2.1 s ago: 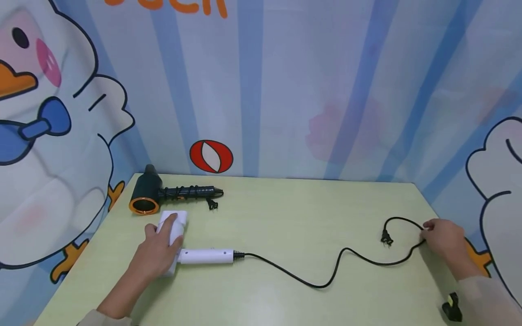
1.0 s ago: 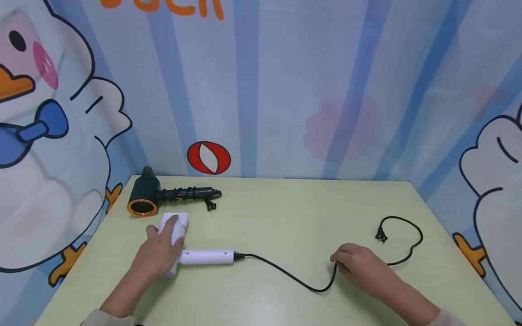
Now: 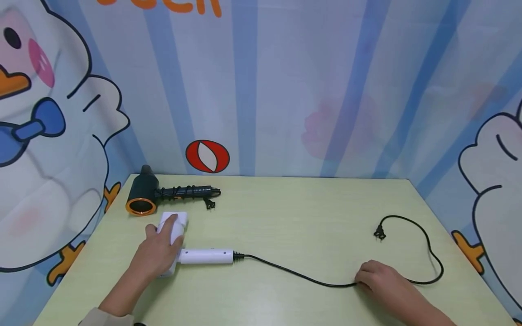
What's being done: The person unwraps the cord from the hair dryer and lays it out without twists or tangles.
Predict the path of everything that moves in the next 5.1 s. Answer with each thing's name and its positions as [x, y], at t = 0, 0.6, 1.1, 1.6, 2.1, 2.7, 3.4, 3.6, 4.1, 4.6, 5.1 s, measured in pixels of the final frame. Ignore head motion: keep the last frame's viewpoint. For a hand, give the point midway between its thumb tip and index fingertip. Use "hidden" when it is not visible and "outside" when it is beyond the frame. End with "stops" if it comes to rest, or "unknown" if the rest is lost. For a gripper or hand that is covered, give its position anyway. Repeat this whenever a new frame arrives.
white hair dryer with black cord: [184, 254] [183, 253] [188, 255] [208, 250] [227, 238] [235, 229] [242, 219] [246, 220] [250, 220] [255, 218] [254, 217]
left hand: [185, 221] [185, 222] [190, 223] [208, 218] [226, 208] [233, 201] [239, 194] [242, 194] [246, 194] stops
right hand: [349, 277] [385, 273] [407, 268] [408, 254] [403, 240] [411, 233] [415, 225] [419, 225] [416, 225] [409, 222] [398, 223]

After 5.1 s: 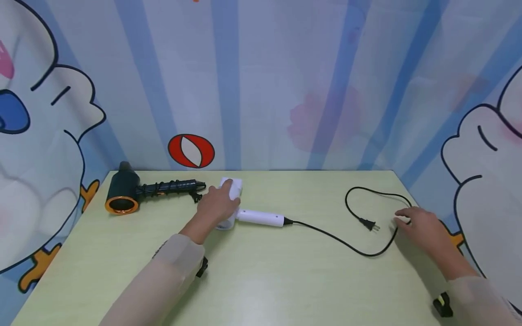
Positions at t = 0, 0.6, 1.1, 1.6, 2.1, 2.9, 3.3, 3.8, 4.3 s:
dark green hair dryer with orange ring and black cord: [140, 190] [140, 190] [140, 190] [143, 189] [144, 190] [143, 210] [141, 223] [148, 244] [165, 266]
left hand: [236, 187] [196, 180] [163, 171] [152, 170] [151, 176] [146, 190] [145, 201] [150, 220] [164, 235]
right hand: [383, 215] [348, 223] [309, 234] [298, 239] [290, 245] [283, 252] stops

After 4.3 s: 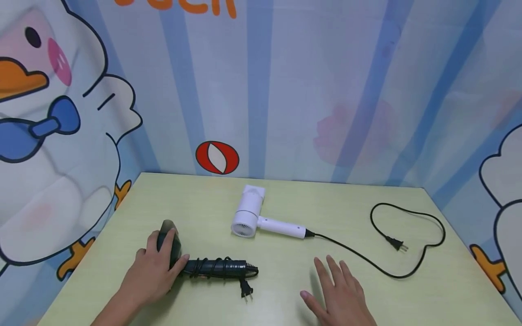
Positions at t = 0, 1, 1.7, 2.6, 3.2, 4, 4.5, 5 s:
dark green hair dryer with orange ring and black cord: [188, 267] [245, 290] [245, 290] [245, 288] [239, 280] [241, 284] [242, 277] [239, 269]
left hand: [187, 237] [237, 256] [238, 254] [240, 250] [233, 243] [238, 245] [241, 240] [236, 233]
right hand: [304, 266] [307, 270] [307, 293] [306, 306] [304, 291] [314, 263] [305, 243] [302, 249]

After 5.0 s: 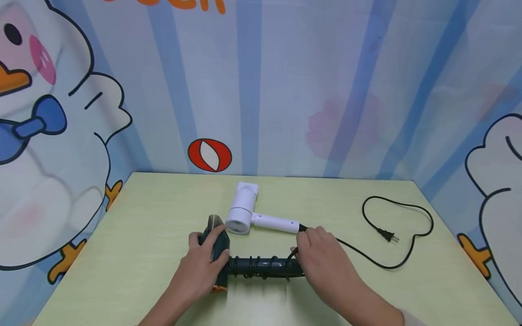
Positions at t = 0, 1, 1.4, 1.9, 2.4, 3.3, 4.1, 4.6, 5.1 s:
dark green hair dryer with orange ring and black cord: [233, 265] [229, 252] [229, 250] [228, 252] [229, 259] [224, 260] [222, 252] [221, 248] [222, 247]
left hand: [231, 230] [224, 219] [222, 216] [221, 218] [223, 223] [220, 225] [217, 220] [216, 216] [215, 215]
right hand: [296, 244] [295, 273] [298, 266] [305, 251] [310, 241] [311, 226] [305, 249] [300, 261] [301, 263]

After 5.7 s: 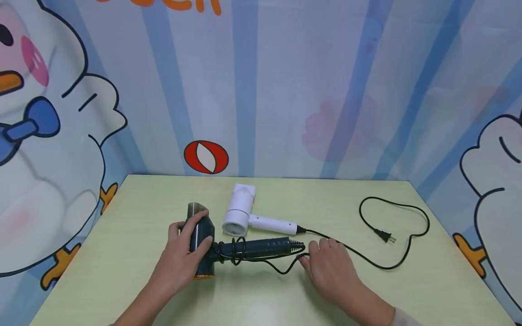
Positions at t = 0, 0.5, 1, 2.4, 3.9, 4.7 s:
right hand: [304, 252] [313, 237] [316, 225] [316, 237] [309, 268] [312, 249]

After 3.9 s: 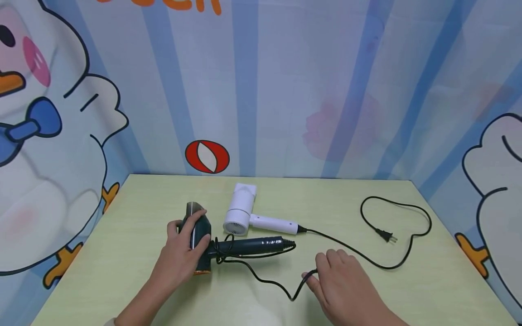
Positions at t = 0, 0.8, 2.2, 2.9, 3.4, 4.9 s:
dark green hair dryer with orange ring and black cord: [217, 248] [217, 252] [217, 264] [216, 263] [214, 261] [208, 257]
left hand: [211, 217] [211, 219] [213, 228] [212, 229] [210, 227] [203, 225]
right hand: [309, 268] [312, 249] [306, 215] [306, 214] [310, 242] [365, 271]

